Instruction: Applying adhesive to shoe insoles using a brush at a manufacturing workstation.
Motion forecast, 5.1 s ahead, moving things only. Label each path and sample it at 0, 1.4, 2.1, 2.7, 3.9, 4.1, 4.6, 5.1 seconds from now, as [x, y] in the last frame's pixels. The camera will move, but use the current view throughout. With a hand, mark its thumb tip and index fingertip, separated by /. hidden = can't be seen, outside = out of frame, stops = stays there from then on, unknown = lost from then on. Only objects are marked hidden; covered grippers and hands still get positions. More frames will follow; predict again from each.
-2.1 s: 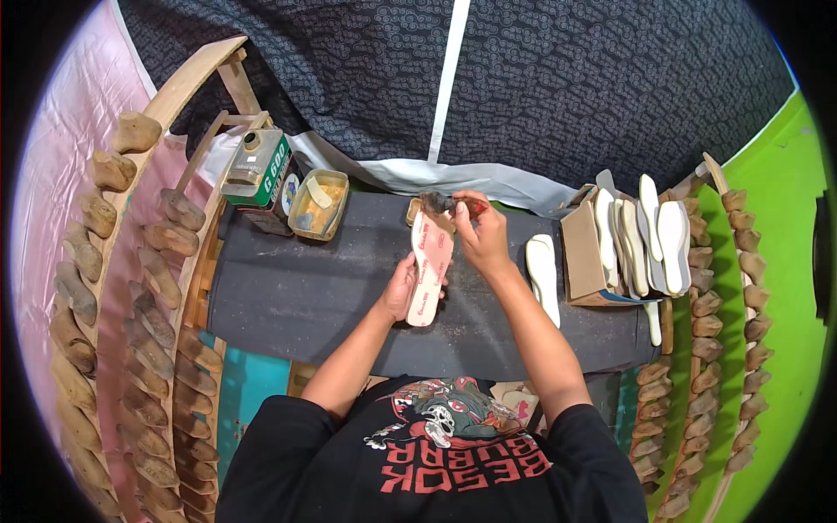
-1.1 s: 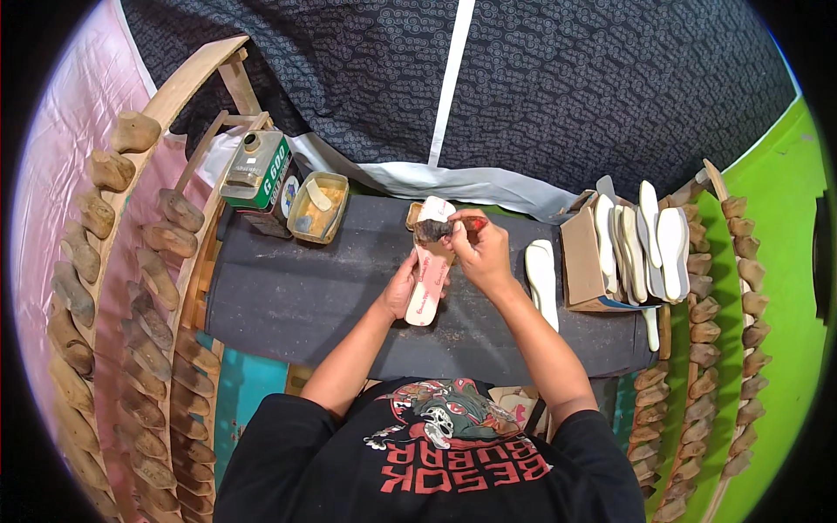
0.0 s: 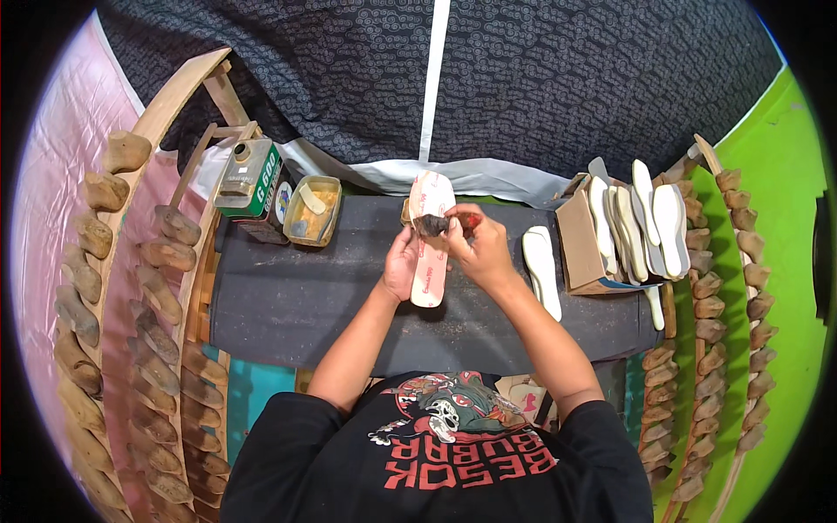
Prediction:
pink printed insole: [430, 242] [400, 219] [395, 235] [416, 240] [435, 251] [437, 256] stops
red-handled glue brush: [447, 224] [451, 240] [466, 197] [438, 237] [466, 210] [469, 199] [474, 190] [464, 187]
left hand: [409, 227]/[442, 222] [373, 203]/[413, 197] [369, 217]/[408, 213] [393, 219]/[430, 218] [416, 229]/[453, 233] [420, 233]/[455, 238] stops
right hand: [452, 227]/[452, 220] [461, 232]/[457, 232] [470, 193]/[467, 193] [446, 233]/[442, 223] [468, 211]/[465, 203] [472, 205]/[471, 195] [478, 192]/[476, 184] [464, 190]/[462, 183]

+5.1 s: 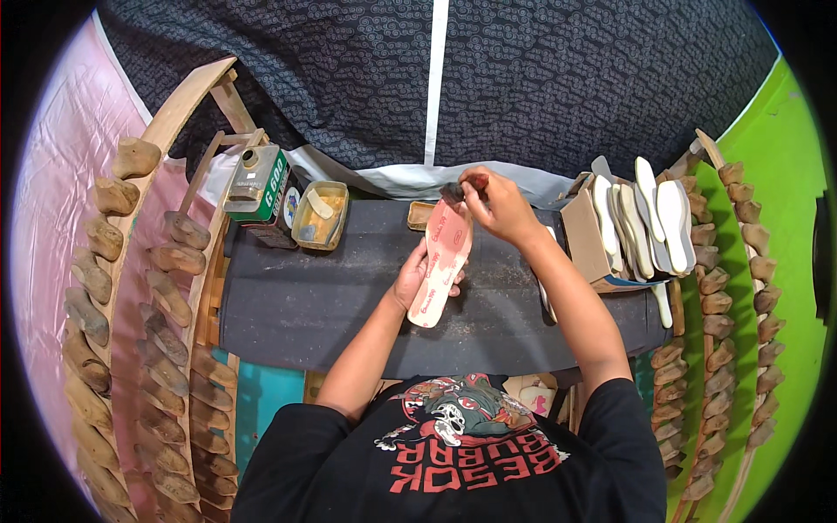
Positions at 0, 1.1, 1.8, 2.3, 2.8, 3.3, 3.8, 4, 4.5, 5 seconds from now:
pink printed insole: [442, 261] [394, 258] [419, 249] [427, 250] [439, 256] [444, 258] [453, 265] [442, 258] [440, 260] [445, 268]
red-handled glue brush: [464, 187] [461, 198] [445, 241] [451, 243] [453, 223] [464, 195] [473, 184] [477, 194] [459, 208] [462, 188]
left hand: [424, 238]/[459, 244] [365, 241]/[405, 233] [390, 230]/[431, 231] [400, 230]/[442, 231] [412, 236]/[454, 245] [418, 238]/[461, 248] [427, 241]/[470, 255] [417, 237]/[464, 253] [419, 238]/[463, 252] [425, 244]/[466, 258]
right hand: [465, 190]/[463, 183] [458, 196]/[464, 198] [447, 236]/[450, 229] [455, 237]/[458, 230] [455, 219]/[457, 212] [467, 190]/[468, 186] [477, 182]/[478, 179] [479, 188]/[479, 185] [463, 203]/[462, 197] [467, 182]/[467, 178]

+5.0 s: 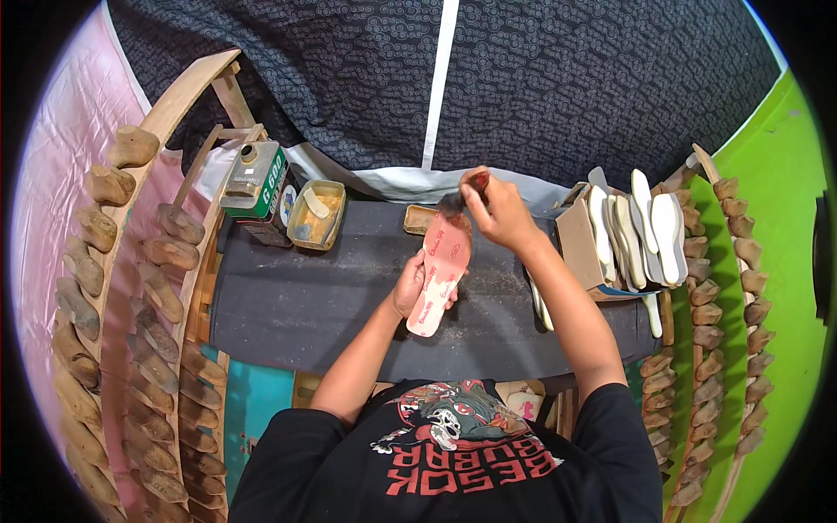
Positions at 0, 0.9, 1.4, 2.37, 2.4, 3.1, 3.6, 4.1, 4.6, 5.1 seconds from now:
pink printed insole: [441, 272] [403, 285] [424, 287] [429, 283] stops
red-handled glue brush: [463, 194] [450, 214] [450, 211] [451, 219] [453, 217] [475, 218] [483, 230] [469, 222] stops
left hand: [422, 247]/[462, 263] [385, 268]/[419, 266] [406, 264]/[439, 268] stops
right hand: [468, 187]/[468, 183] [451, 209]/[455, 207] [459, 206]/[453, 203] [454, 220]/[454, 211] [456, 219]/[457, 210] [476, 225]/[478, 216] [480, 232]/[482, 221] [473, 225]/[474, 218] stops

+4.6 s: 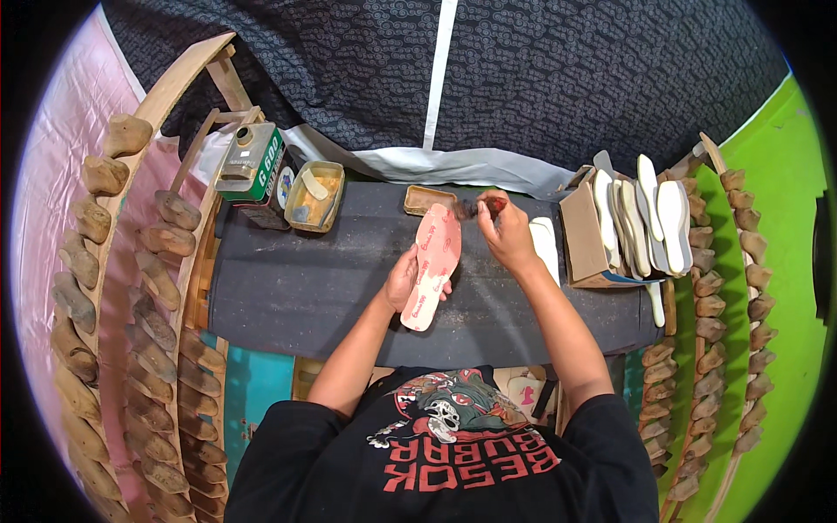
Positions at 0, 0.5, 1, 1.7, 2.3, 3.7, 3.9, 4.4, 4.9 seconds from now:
pink printed insole: [434, 265] [429, 262] [414, 267] [408, 250] [414, 246] [406, 239] [397, 240] [383, 248] [383, 234]
red-handled glue brush: [479, 207] [475, 210] [458, 186] [448, 189] [429, 215] [420, 261] [438, 218] [457, 197] [458, 186]
left hand: [414, 243]/[448, 255] [408, 240]/[444, 251] [394, 246]/[429, 251] [388, 235]/[420, 230] [396, 229]/[425, 223] [388, 221]/[421, 214] [374, 225]/[408, 219] [361, 236]/[393, 226] [358, 222]/[390, 210]
right hand: [480, 207]/[483, 201] [478, 206]/[481, 202] [460, 183]/[463, 183] [453, 180]/[448, 181] [435, 208]/[434, 206] [427, 258]/[425, 248] [445, 215]/[445, 209] [457, 194]/[461, 190] [463, 182]/[459, 181]

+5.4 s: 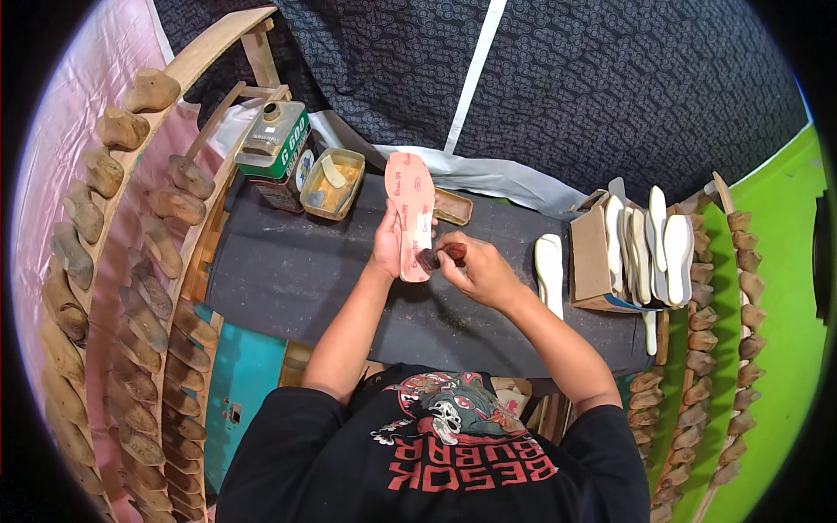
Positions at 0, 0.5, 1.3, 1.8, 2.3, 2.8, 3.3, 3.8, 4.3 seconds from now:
pink printed insole: [413, 217] [416, 216] [416, 225] [423, 223] [420, 216] [413, 213] [402, 222] [397, 214] [407, 196]
red-handled glue brush: [442, 256] [446, 251] [452, 229] [454, 217] [447, 237] [438, 263] [478, 196] [479, 192] [470, 221]
left hand: [389, 199]/[428, 193] [393, 198]/[434, 191] [391, 205]/[426, 196] [395, 204]/[431, 196] [395, 198]/[439, 195] [386, 196]/[432, 190] [375, 206]/[416, 197] [370, 199]/[405, 187] [377, 183]/[414, 167]
right hand: [445, 252]/[446, 244] [446, 252]/[450, 243] [454, 239]/[455, 228] [452, 228]/[453, 218] [445, 248]/[446, 236] [441, 261]/[441, 250] [479, 193]/[482, 190] [484, 191]/[482, 188] [471, 224]/[473, 218]

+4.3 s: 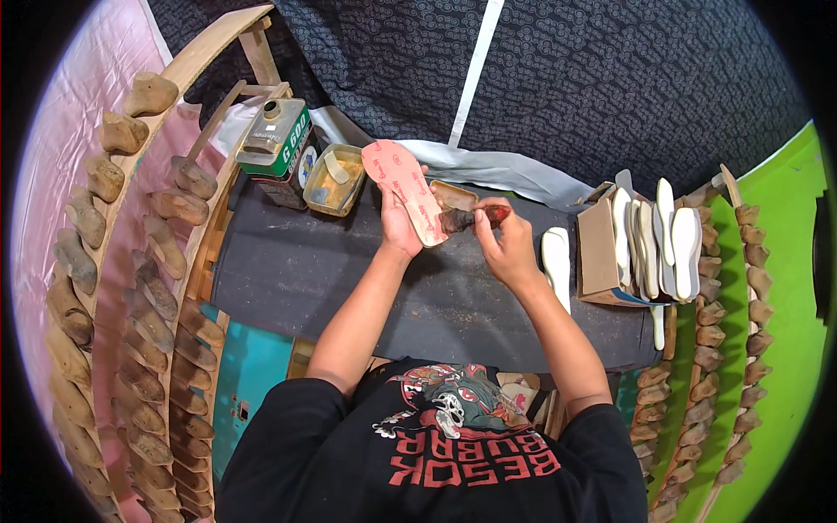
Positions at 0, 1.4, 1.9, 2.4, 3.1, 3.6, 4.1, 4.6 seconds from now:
pink printed insole: [409, 192] [423, 199] [422, 203] [427, 211] [434, 225] [450, 229] [454, 229] [426, 237]
red-handled glue brush: [473, 217] [481, 225] [478, 242] [473, 247] [496, 257] [492, 264] [461, 290] [458, 282]
left hand: [378, 180]/[416, 163] [393, 185]/[431, 172] [395, 188]/[435, 179] [399, 192]/[439, 186] [405, 210]/[445, 204] [426, 212]/[468, 212] [433, 216]/[474, 224] [406, 227]/[447, 229]
right hand: [474, 220]/[476, 214] [485, 218]/[486, 219] [483, 231]/[487, 230] [473, 243]/[477, 241] [492, 250]/[495, 251] [496, 264]/[500, 264] [468, 284]/[467, 276] [463, 273]/[459, 265]

